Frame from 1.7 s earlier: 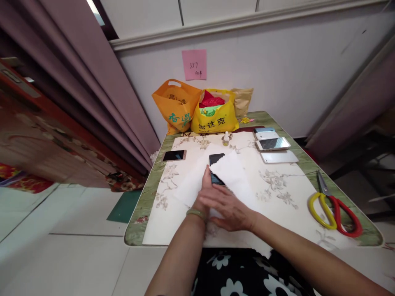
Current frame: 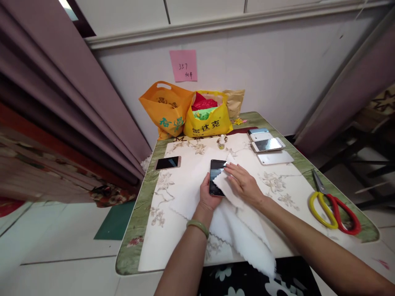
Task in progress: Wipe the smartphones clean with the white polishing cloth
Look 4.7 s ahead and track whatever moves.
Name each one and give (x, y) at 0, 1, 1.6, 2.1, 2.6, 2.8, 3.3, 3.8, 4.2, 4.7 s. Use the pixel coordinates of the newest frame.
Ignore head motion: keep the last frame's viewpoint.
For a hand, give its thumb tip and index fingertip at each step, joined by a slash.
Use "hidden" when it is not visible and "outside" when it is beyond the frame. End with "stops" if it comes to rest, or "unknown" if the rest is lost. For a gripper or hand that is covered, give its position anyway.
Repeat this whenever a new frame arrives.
black-screened smartphone: (217, 178) (219, 177) (210, 181) (224, 182) (224, 188) (224, 190) (221, 182) (221, 181) (225, 181) (217, 166)
left hand: (211, 173)/(221, 170) (208, 171)/(218, 168) (201, 174)/(213, 172) (217, 177)/(226, 174) (213, 181)/(219, 173) (216, 175)/(224, 169) (217, 178)/(225, 173) (214, 177)/(224, 175) (213, 176)/(224, 172) (210, 179)/(217, 171)
right hand: (229, 181)/(222, 171) (253, 169)/(251, 166) (270, 168)/(270, 170) (240, 175)/(236, 173) (205, 189)/(205, 171) (208, 176)/(209, 162) (219, 191)/(224, 169) (229, 189)/(233, 184) (249, 165)/(245, 166) (206, 185)/(210, 169)

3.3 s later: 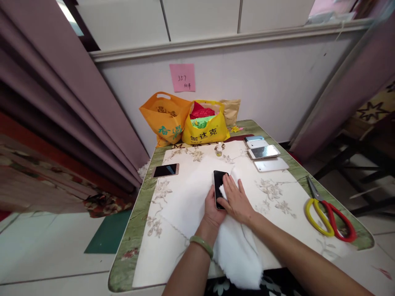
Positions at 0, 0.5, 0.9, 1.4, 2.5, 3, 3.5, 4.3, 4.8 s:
black-screened smartphone: (220, 189) (220, 188) (224, 188) (216, 173) (217, 181) (222, 188) (221, 187) (221, 188) (215, 177)
white polishing cloth: (230, 229) (230, 225) (234, 222) (227, 224) (229, 227) (227, 219) (231, 221) (235, 220) (229, 223)
left hand: (216, 185)/(224, 180) (213, 184)/(222, 182) (212, 183)/(223, 179) (209, 186)/(216, 178) (213, 184)/(220, 178) (215, 181)/(223, 176) (209, 183)/(221, 179) stops
right hand: (218, 198)/(223, 176) (228, 196)/(231, 191) (246, 172)/(243, 174) (204, 192)/(208, 176) (213, 196)/(212, 179) (220, 170)/(223, 160) (252, 176)/(259, 169) (271, 183)/(275, 191) (235, 178)/(231, 179)

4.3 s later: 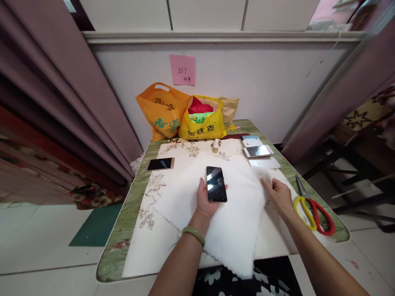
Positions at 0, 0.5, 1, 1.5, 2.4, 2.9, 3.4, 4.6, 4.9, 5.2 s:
black-screened smartphone: (216, 184) (211, 172) (214, 180) (217, 189) (214, 184) (214, 189) (218, 185) (213, 188) (216, 188) (212, 178)
white polishing cloth: (227, 215) (223, 217) (218, 216) (217, 218) (221, 217) (222, 220) stops
right hand: (264, 180)/(267, 189) (230, 174)/(226, 175) (195, 175)/(201, 162) (203, 163)/(211, 154) (233, 206)/(225, 190) (211, 204)/(209, 181) (219, 203)/(221, 180) (210, 202)/(207, 182) (217, 195)/(220, 175) (212, 218)/(208, 192)

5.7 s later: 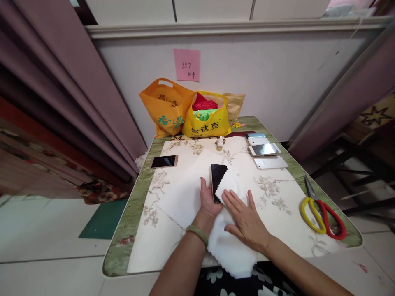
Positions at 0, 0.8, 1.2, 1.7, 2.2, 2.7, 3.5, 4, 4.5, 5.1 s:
black-screened smartphone: (218, 182) (218, 175) (218, 180) (221, 187) (221, 187) (221, 187) (216, 173) (219, 187) (216, 189) (217, 177)
left hand: (205, 177)/(221, 175) (208, 177)/(224, 177) (205, 178)/(221, 176) (207, 178)/(222, 175) (206, 177)/(222, 173) (208, 177)/(221, 175) (210, 179)/(222, 177) stops
right hand: (224, 225)/(223, 196) (216, 211)/(212, 187) (222, 223)/(220, 194) (222, 193)/(225, 173) (219, 188)/(221, 168) (222, 187)/(219, 173) (229, 188)/(222, 182) (217, 180)/(219, 164) (213, 205)/(208, 182) (214, 218)/(213, 186)

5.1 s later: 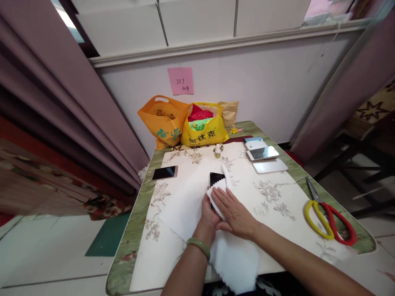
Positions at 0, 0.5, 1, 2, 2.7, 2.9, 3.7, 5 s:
black-screened smartphone: (217, 186) (219, 194) (219, 193) (213, 183) (217, 184) (216, 186) (215, 185) (213, 174)
white polishing cloth: (225, 233) (226, 227) (230, 219) (232, 209) (227, 214) (227, 216) (227, 217) (220, 215)
left hand: (212, 189)/(218, 188) (209, 188)/(219, 184) (208, 187)/(218, 185) (204, 180)/(211, 175) (213, 183)/(216, 180) (213, 184)/(215, 180) (212, 184)/(218, 181) (204, 185)/(209, 181)
right hand: (214, 229)/(211, 195) (235, 184)/(233, 179) (257, 178)/(244, 180) (268, 178)/(259, 177) (244, 227)/(252, 222) (250, 230)/(258, 240) (244, 194)/(237, 188) (212, 206)/(203, 190)

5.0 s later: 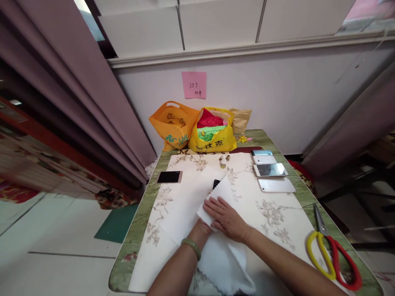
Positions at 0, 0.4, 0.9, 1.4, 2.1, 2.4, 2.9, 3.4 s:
black-screened smartphone: (217, 187) (214, 204) (215, 202) (218, 192) (218, 199) (224, 196) (225, 202) (215, 210)
white polishing cloth: (219, 234) (221, 236) (222, 237) (223, 241) (226, 241) (232, 236) (229, 233) (223, 236)
left hand: (206, 197)/(212, 193) (215, 195)/(223, 190) (214, 196)/(222, 196) (214, 196)/(221, 197) (212, 195)/(223, 195) (225, 203)/(224, 190) (223, 211)/(220, 204) (219, 210)/(219, 206)
right hand: (212, 223)/(205, 206) (218, 199)/(218, 182) (213, 211)/(210, 193) (217, 221)/(212, 203) (227, 215)/(220, 203) (266, 203)/(258, 201) (263, 194)/(254, 191) (221, 208)/(213, 196)

